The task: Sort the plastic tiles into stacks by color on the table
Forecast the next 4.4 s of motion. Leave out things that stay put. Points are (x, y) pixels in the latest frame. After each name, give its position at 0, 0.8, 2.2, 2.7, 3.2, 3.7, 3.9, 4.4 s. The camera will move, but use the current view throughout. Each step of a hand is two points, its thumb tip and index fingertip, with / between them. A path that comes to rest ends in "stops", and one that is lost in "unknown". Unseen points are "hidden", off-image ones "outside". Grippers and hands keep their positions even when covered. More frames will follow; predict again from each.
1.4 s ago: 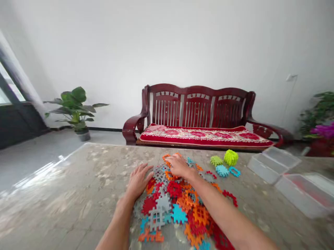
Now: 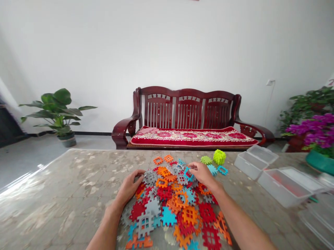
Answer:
blue open-frame tile: (188, 174) (205, 166) (222, 169) (221, 170) (227, 175) stops
light blue tile: (190, 196) (190, 196) (190, 196) (190, 196) (190, 196) (190, 196) (191, 192) (200, 179)
right hand: (190, 171)/(186, 167) (205, 171)/(204, 161) (222, 173)/(221, 164) (222, 173)/(223, 169) (225, 176)/(232, 170) (194, 214)/(188, 190) (193, 198)/(191, 193) (206, 174)/(203, 174)

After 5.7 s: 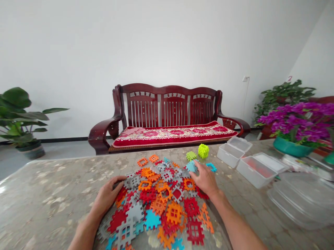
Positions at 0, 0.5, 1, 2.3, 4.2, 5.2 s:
solid blue tile: (152, 220) (152, 220) (152, 220) (156, 200) (208, 163) (207, 163)
right hand: (192, 172)/(193, 161) (196, 165)/(200, 157) (195, 166)/(199, 157) (153, 216)/(152, 195) (208, 164)/(214, 158) (177, 235)/(165, 205)

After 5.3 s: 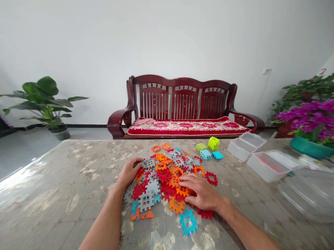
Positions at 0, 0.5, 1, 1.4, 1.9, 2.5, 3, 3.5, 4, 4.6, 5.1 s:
blue window tile: (188, 222) (188, 222) (188, 222) (188, 222) (181, 193) (192, 170) (201, 160) (216, 153) stops
left hand: (141, 163)/(143, 161) (141, 163)/(143, 161) (141, 163)/(143, 161) (141, 163)/(143, 161) (141, 163)/(143, 161) (141, 163)/(143, 161) (142, 163)/(142, 161) (141, 163)/(142, 161) (140, 162)/(141, 161) (135, 159)/(139, 158) (128, 174)/(130, 167)
right hand: (186, 201)/(178, 185) (187, 174)/(184, 173) (192, 169)/(189, 162) (192, 244)/(175, 207) (183, 194)/(178, 196) (191, 175)/(189, 162) (198, 166)/(200, 153) (214, 155)/(218, 147) (215, 155)/(224, 150) (224, 160)/(220, 159) (222, 162)/(218, 160)

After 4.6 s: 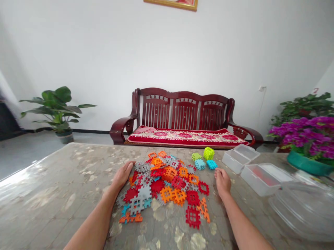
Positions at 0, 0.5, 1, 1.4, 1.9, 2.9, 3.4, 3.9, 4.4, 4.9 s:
red open-frame tile: (204, 187) (204, 187) (204, 187) (204, 187) (204, 187) (201, 185) (199, 191) (198, 192) (198, 192) hidden
orange open-frame tile: (194, 180) (194, 180) (194, 180) (194, 180) (194, 180) (194, 180) (194, 180) (192, 179) (197, 176) (177, 163)
left hand: (132, 164)/(136, 164) (124, 178)/(126, 172) (119, 188)/(123, 179) (120, 186)/(123, 178) (120, 186)/(123, 179) (119, 185)/(122, 176) (120, 179)/(119, 172) (120, 178)/(120, 172) (125, 176)/(128, 173) (128, 176)/(131, 172)
right hand: (218, 171)/(215, 170) (216, 172)/(212, 171) (215, 172)/(211, 171) (213, 173)/(209, 171) (211, 176)/(207, 174) (198, 185)/(193, 176) (196, 184)/(193, 174) (195, 183)/(193, 173) (200, 181)/(197, 173) (179, 166)/(180, 160)

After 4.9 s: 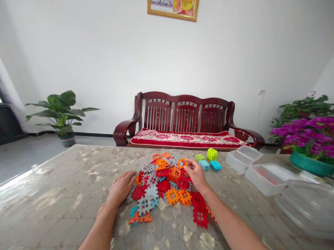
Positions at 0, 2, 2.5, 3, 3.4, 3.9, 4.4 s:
orange open-frame tile: (182, 163) (188, 171) stops
red lattice tile: hidden (198, 185) (200, 182) (204, 187) (202, 186) (200, 185) (181, 166)
gray lattice tile: hidden (203, 194) (203, 194) (203, 194) (201, 192) (199, 189) (183, 170)
right hand: (185, 166)/(185, 160) (200, 188)/(201, 182) (202, 184)/(203, 182) (206, 196)/(202, 180) (208, 196)/(200, 185) (207, 195)/(200, 185) (186, 172)/(182, 160)

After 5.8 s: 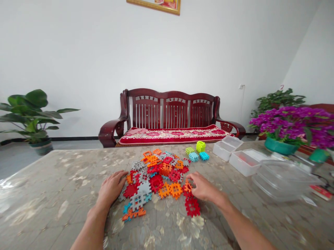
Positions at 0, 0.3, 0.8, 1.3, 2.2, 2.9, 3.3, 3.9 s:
orange triangular tile: (188, 186) (186, 186) (191, 182) (188, 206) (182, 163) hidden hidden hidden
red square tile: (188, 192) (186, 192) (189, 185) (188, 208) (180, 165) hidden hidden hidden
red four-pane window tile: (192, 207) (192, 207) (192, 207) (191, 212) (180, 167) hidden hidden hidden
pile of mixed-color plastic tiles: (156, 178) (156, 178) (156, 178) (156, 178) (156, 178) (153, 176) (155, 171) (155, 169)
left hand: (124, 177)/(127, 173) (124, 177)/(127, 173) (124, 177)/(127, 173) (124, 177)/(127, 173) (124, 177)/(128, 173) (123, 174)/(127, 171) (120, 169)/(128, 166) (128, 174)/(130, 170)
right hand: (194, 191)/(186, 179) (187, 194)/(184, 182) (195, 193)/(187, 181) (193, 226)/(183, 203) (183, 171)/(178, 162) (145, 220)/(141, 190) (127, 196)/(126, 177) (172, 183)/(172, 166)

